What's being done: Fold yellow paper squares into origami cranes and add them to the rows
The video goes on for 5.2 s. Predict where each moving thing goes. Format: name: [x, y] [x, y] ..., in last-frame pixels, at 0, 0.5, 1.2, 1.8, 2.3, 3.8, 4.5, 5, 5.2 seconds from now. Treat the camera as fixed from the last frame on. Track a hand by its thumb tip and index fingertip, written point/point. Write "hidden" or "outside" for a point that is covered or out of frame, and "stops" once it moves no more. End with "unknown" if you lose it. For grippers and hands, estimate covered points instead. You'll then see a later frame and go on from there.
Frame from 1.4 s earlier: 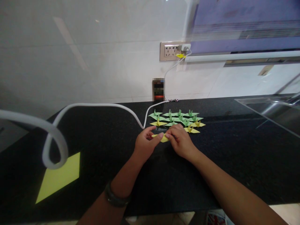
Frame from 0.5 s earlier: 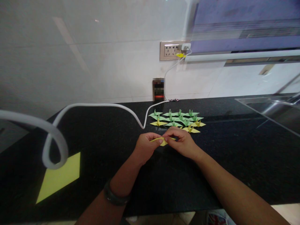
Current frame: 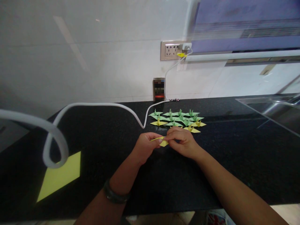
yellow partly folded origami paper: [163, 142] [163, 142] [162, 140] [160, 137] [163, 141] [162, 133] [161, 135] [163, 140] [164, 141]
left hand: [164, 139]/[165, 139] [163, 140]/[164, 140] [163, 139]/[164, 139] [165, 141]/[163, 137] [163, 138]/[162, 138] [163, 135]/[163, 133] [164, 136]/[162, 136] [165, 138]/[165, 139] [165, 138]/[166, 139]
right hand: [169, 141]/[164, 141] [167, 139]/[164, 140] [165, 138]/[165, 136] [166, 137]/[165, 138] [166, 139]/[165, 141] [169, 134]/[167, 128] [168, 136]/[164, 135] [167, 138]/[166, 138] [168, 139]/[166, 139]

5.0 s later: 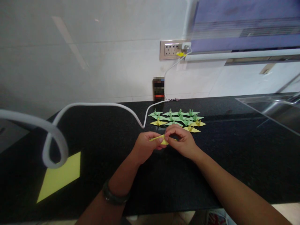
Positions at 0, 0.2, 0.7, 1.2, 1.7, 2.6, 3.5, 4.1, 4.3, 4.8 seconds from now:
yellow partly folded origami paper: [163, 139] [163, 141] [163, 143] [163, 139] [163, 140] [166, 143] [168, 145] [166, 141] [160, 135] [159, 136]
left hand: [165, 138]/[165, 139] [164, 138]/[165, 139] [163, 137]/[166, 141] [163, 136]/[163, 138] [162, 136]/[163, 139] [165, 141]/[164, 140] [166, 145]/[166, 143] [165, 141]/[164, 139] [164, 137]/[162, 136] [163, 137]/[163, 138]
right hand: [167, 138]/[166, 137] [168, 139]/[166, 139] [169, 140]/[166, 141] [165, 137]/[164, 133] [165, 138]/[165, 141] [167, 137]/[167, 141] [168, 141]/[168, 144] [167, 134]/[166, 134] [166, 138]/[162, 134] [165, 137]/[161, 137]

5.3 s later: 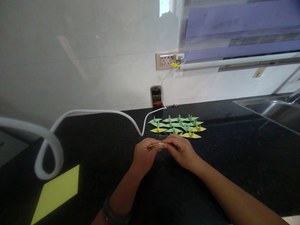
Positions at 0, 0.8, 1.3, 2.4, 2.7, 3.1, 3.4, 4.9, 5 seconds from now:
right hand: [166, 146]/[162, 145] [165, 148]/[165, 150] [165, 144]/[165, 147] [165, 144]/[165, 139] [165, 143]/[165, 142] [165, 144]/[166, 146] stops

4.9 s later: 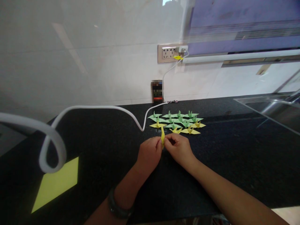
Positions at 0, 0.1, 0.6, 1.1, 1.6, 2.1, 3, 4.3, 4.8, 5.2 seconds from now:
right hand: [166, 140]/[164, 141] [167, 140]/[165, 141] [165, 138]/[163, 139] [166, 139]/[163, 138] [166, 138]/[164, 138] [166, 138]/[164, 138] [166, 137]/[166, 137] [164, 139]/[164, 131] [165, 138]/[166, 140] [164, 138]/[165, 141]

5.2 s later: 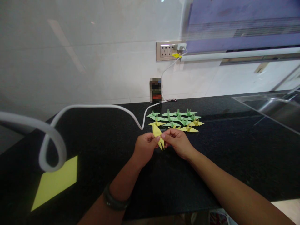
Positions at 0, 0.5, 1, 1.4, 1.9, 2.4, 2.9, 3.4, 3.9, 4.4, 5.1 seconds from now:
left hand: [161, 137]/[160, 142] [158, 135]/[158, 139] [159, 135]/[160, 138] [163, 140]/[165, 141] [164, 142]/[164, 147] [163, 140]/[164, 140] [160, 139]/[164, 138] [162, 138]/[163, 137] [160, 136]/[159, 137] [160, 137]/[159, 134] [160, 135]/[159, 134]
right hand: [163, 136]/[163, 138] [160, 139]/[160, 140] [161, 138]/[162, 139] [164, 134]/[164, 133] [164, 137]/[164, 135] [164, 142]/[160, 140] [165, 141]/[159, 138] [163, 137]/[165, 135] [163, 137]/[163, 127] [164, 134]/[165, 138] [163, 135]/[163, 130]

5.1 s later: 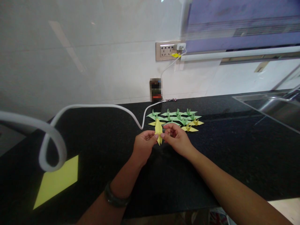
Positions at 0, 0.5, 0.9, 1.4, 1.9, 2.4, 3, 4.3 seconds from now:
yellow partly folded origami paper: [159, 133] [161, 136] [162, 138] [163, 144] [162, 142] [161, 144] [159, 140] [161, 135]
left hand: [159, 135]/[159, 134] [162, 138]/[158, 135] [162, 139]/[159, 136] [161, 136]/[163, 139] [160, 136]/[160, 137] stops
right hand: [162, 135]/[163, 129] [164, 137]/[162, 133] [164, 138]/[162, 136] [166, 139]/[164, 139] [162, 136]/[161, 138] [163, 137]/[163, 140] [164, 136]/[161, 137] [164, 135]/[161, 132]

